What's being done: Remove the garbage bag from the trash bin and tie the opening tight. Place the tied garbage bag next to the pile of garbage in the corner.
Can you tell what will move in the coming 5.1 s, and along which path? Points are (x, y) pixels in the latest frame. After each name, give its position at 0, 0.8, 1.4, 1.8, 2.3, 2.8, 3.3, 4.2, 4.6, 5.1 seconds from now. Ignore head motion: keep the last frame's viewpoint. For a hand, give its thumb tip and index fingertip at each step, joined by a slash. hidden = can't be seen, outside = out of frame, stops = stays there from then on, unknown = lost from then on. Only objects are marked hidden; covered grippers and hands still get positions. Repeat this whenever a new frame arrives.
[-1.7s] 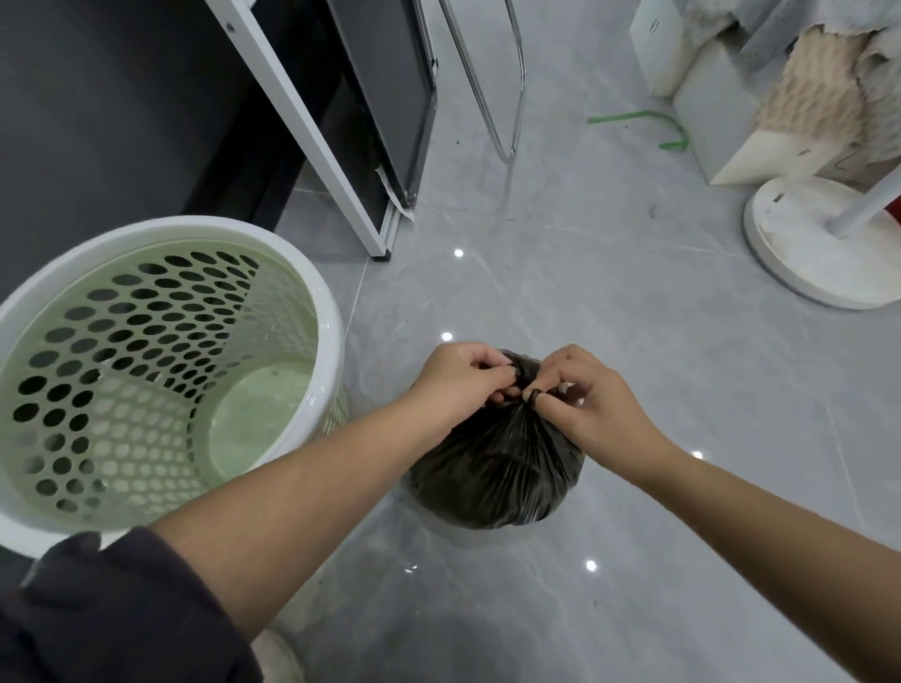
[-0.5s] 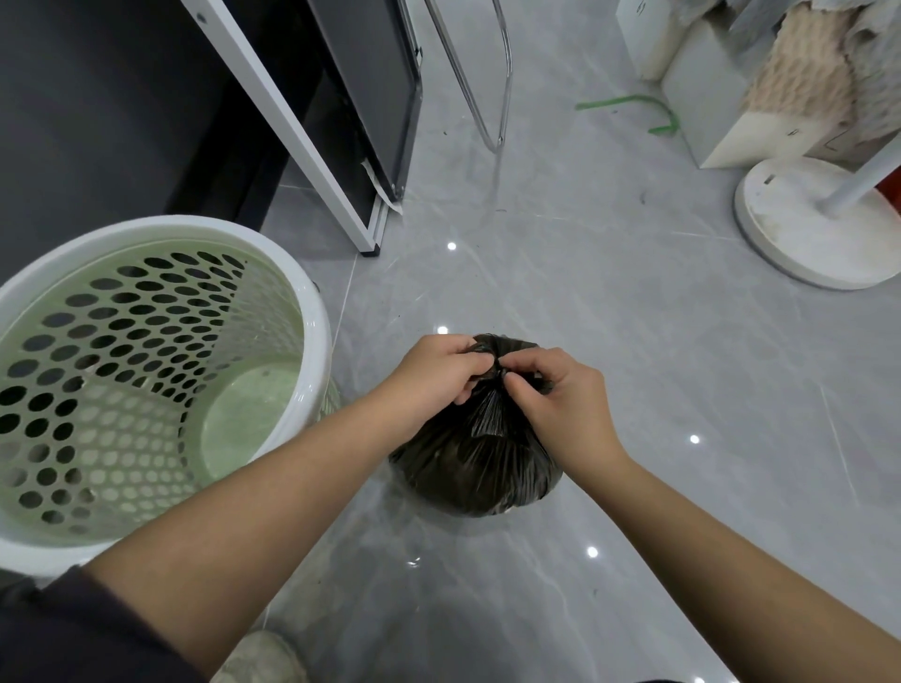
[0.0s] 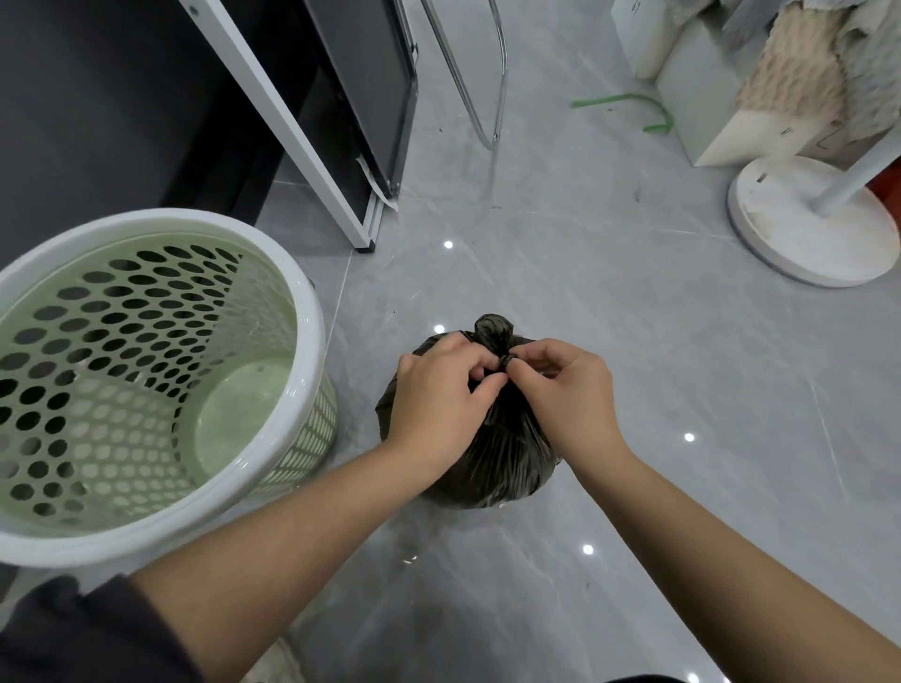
round knotted black garbage bag: (476, 420) (473, 424) (478, 427) (479, 426) (479, 417) (688, 381) hidden hidden hidden hidden
left hand: (507, 371)/(504, 369) (494, 373)/(498, 374) (507, 379)/(511, 382) (497, 381)/(507, 385) (498, 376)/(507, 380) (676, 274)/(726, 261) unknown
right hand: (515, 362)/(504, 356) (510, 369)/(503, 381) (517, 377)/(514, 385) (526, 390)/(526, 404) (496, 408)/(494, 371) (665, 326)/(670, 316) unknown

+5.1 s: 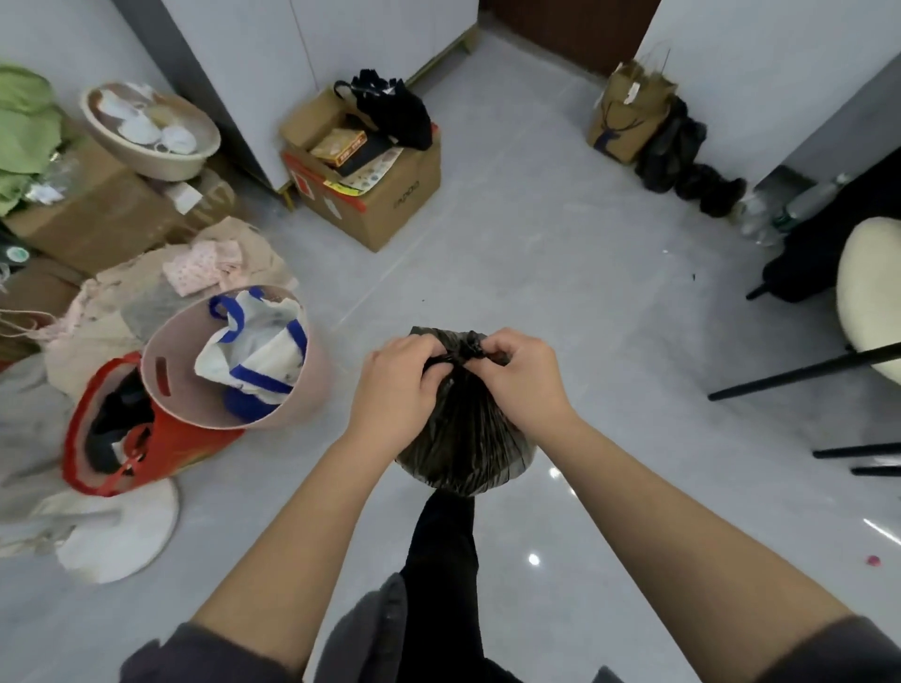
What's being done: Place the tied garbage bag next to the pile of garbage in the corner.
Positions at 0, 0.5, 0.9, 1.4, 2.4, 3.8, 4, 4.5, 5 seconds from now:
round knotted black garbage bag: (463, 415) (620, 169) (708, 96) (759, 70) (741, 155) (721, 169) stops
small black garbage bag: (710, 190) (710, 190) (710, 190) (710, 190) (710, 190) (710, 190) (710, 190) (734, 185) (749, 185)
left hand: (443, 366)/(443, 366) (613, 141)/(612, 144) (702, 66)/(698, 69) (762, 56)/(756, 62) (734, 140)/(733, 142) (715, 169)/(714, 147) (723, 170)/(735, 146) (730, 153)/(731, 158) (719, 157)/(725, 153)
right hand: (464, 358)/(470, 362) (628, 142)/(633, 144) (716, 67)/(724, 75) (770, 68)/(775, 69) (744, 143)/(747, 145) (733, 170)/(735, 169) (750, 175)/(748, 171) (747, 189)/(743, 189) (780, 192)/(783, 188)

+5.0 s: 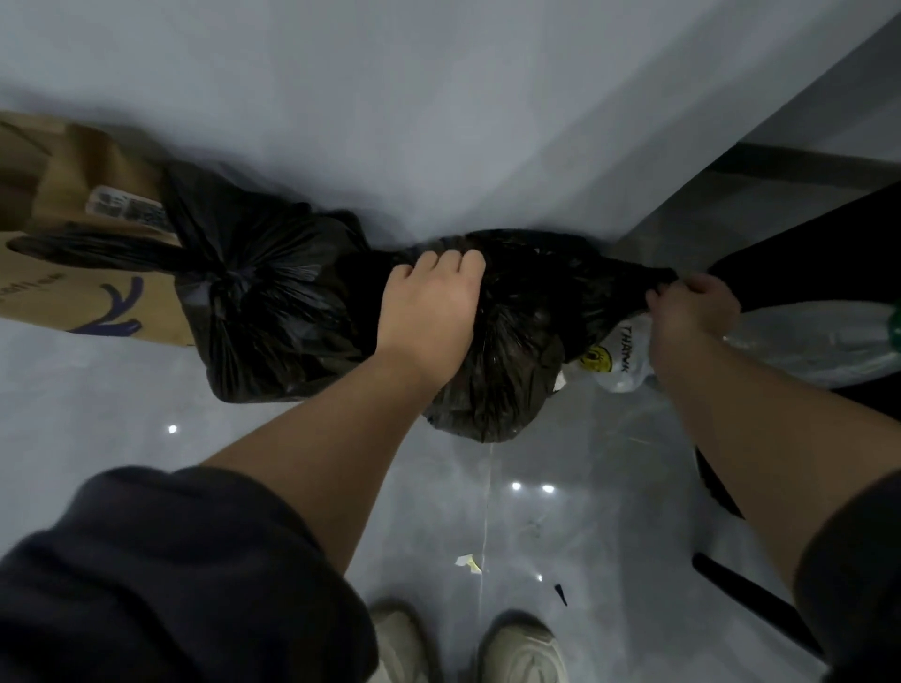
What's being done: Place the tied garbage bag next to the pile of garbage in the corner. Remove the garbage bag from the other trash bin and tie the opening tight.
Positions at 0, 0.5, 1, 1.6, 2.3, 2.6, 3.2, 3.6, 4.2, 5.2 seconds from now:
round knotted black garbage bag: (489, 348) (486, 347) (488, 340) (479, 345) (480, 345) (475, 347) stops
small black garbage bag: (577, 284) (552, 269) (625, 269) (628, 267) (625, 282) (622, 291) (626, 303) stops
left hand: (447, 304)/(459, 276) (451, 324)/(464, 308) (463, 309)/(464, 279) (488, 380)/(511, 315) (481, 360)/(514, 290) (473, 366)/(495, 305) (429, 462)/(423, 346) unknown
right hand: (671, 292)/(673, 270) (599, 279)/(596, 275) (583, 341)/(589, 331) (583, 329)/(571, 288) (594, 331)/(582, 292) (550, 348)/(552, 301) (563, 431)/(546, 354) unknown

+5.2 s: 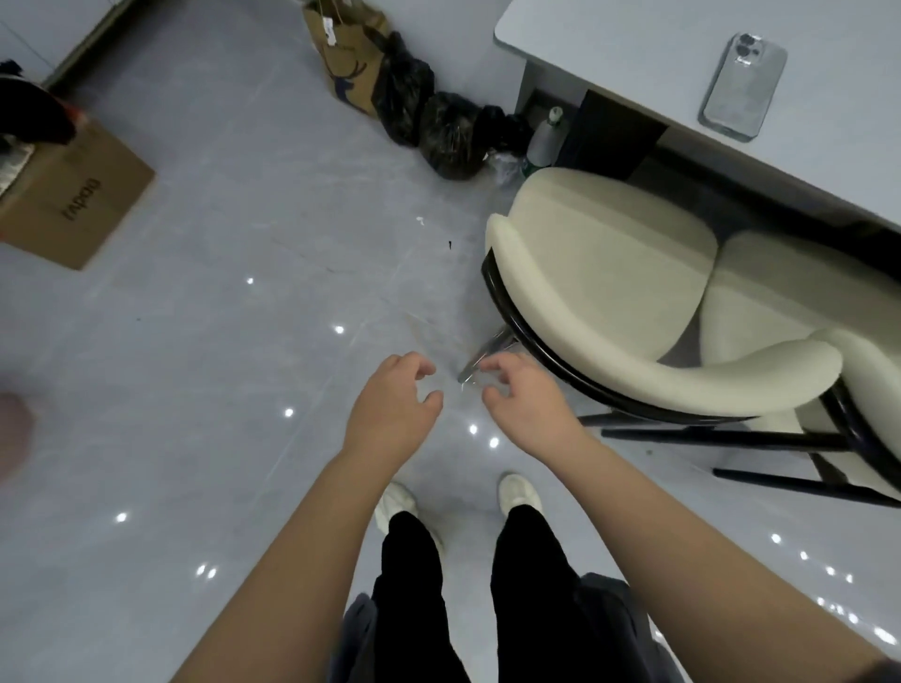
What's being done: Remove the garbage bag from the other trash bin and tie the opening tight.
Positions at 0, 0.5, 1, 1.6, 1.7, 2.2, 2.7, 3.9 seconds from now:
black bin liner with paper waste: hidden hidden outside outside outside outside outside (892, 470)
left hand: (438, 388)/(435, 365) (648, 488)/(631, 466) (864, 607)/(845, 587) outside outside outside (892, 461)/(892, 469) (858, 503)/(875, 508)
right hand: (487, 385)/(478, 363) (678, 467)/(655, 447) (889, 591)/(854, 568) outside outside outside outside outside

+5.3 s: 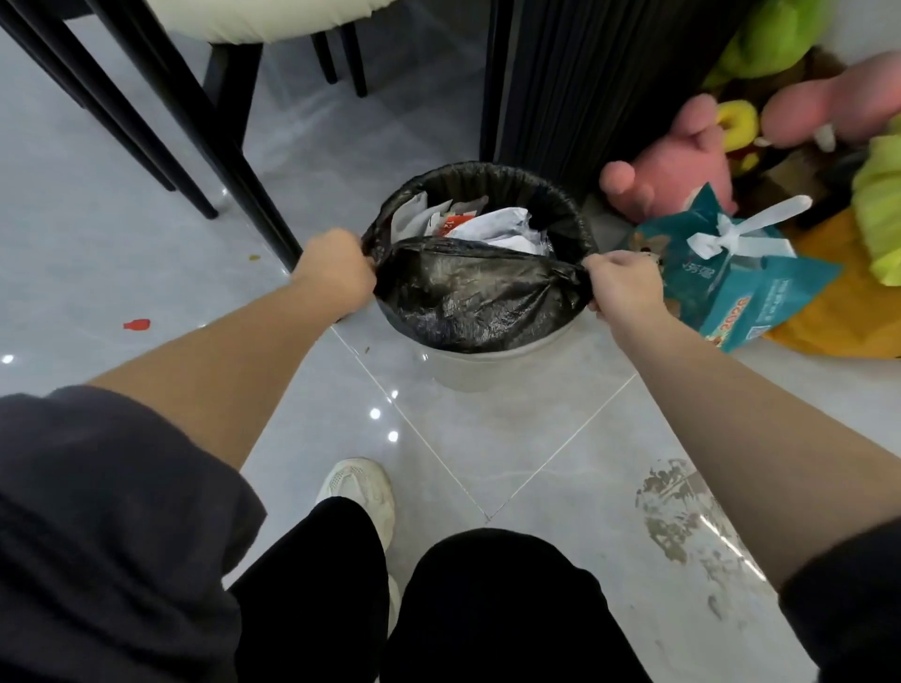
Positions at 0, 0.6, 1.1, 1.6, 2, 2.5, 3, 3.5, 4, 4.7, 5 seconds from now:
black bin liner with paper waste: (479, 260) (491, 294) (488, 297) (485, 299) (481, 298) (478, 299) (473, 296) (470, 310) (474, 321) (493, 332) (484, 336)
beige plastic trash bin: (480, 293) (480, 293) (480, 293) (480, 293) (480, 293) (480, 293) (480, 293) (480, 293) (480, 293) (480, 293) (469, 323)
left hand: (353, 275)/(355, 277) (351, 258)/(363, 244) (354, 249)/(344, 261) (326, 273)/(344, 275) (357, 206)/(357, 213) (365, 200)/(355, 232) (379, 213)/(379, 211) (388, 202)/(366, 216) (370, 246)/(361, 243) (538, 259)/(541, 264) (518, 241)/(535, 249)
right hand: (585, 261)/(585, 283) (634, 281)/(637, 270) (600, 221)/(605, 253) (610, 248)/(611, 260) (610, 195)/(590, 188) (619, 215)/(596, 214) (584, 206)/(573, 196) (599, 224)/(571, 208) (578, 257)/(590, 256) (547, 231)/(535, 225) (576, 267)/(561, 278)

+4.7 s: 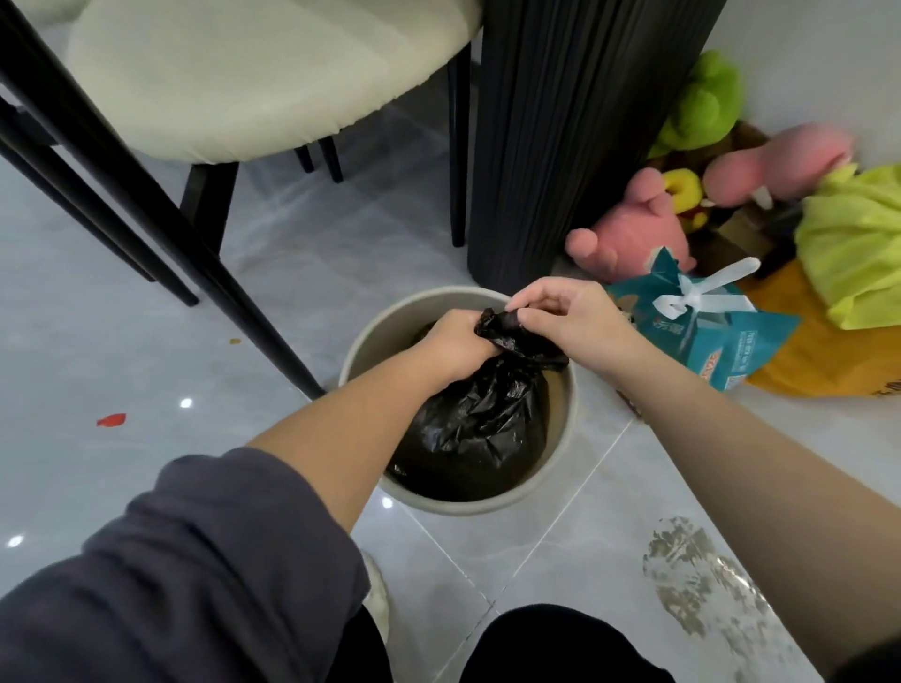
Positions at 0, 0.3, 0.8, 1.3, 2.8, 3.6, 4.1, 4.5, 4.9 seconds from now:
black bin liner with paper waste: (476, 411) (467, 414) (451, 383) (407, 266) (379, 509) (331, 525) (352, 515) (361, 509) (354, 512)
beige plastic trash bin: (459, 400) (449, 408) (449, 402) (504, 375) (517, 315) stops
left hand: (513, 337)/(516, 344) (491, 321)/(509, 327) (450, 254)/(468, 271) (277, 20)/(322, 59) (289, 434)/(305, 417) (315, 414)/(315, 428) (359, 515)/(313, 428) (384, 502)/(345, 445) (344, 474)/(335, 497)
right hand: (518, 312)/(506, 307) (551, 340)/(538, 351) (542, 337)/(533, 355) (598, 341)/(584, 348) (367, 440)/(371, 444) (314, 489)/(316, 439) (334, 463)/(331, 438) (342, 468)/(349, 442) (327, 466)/(344, 437)

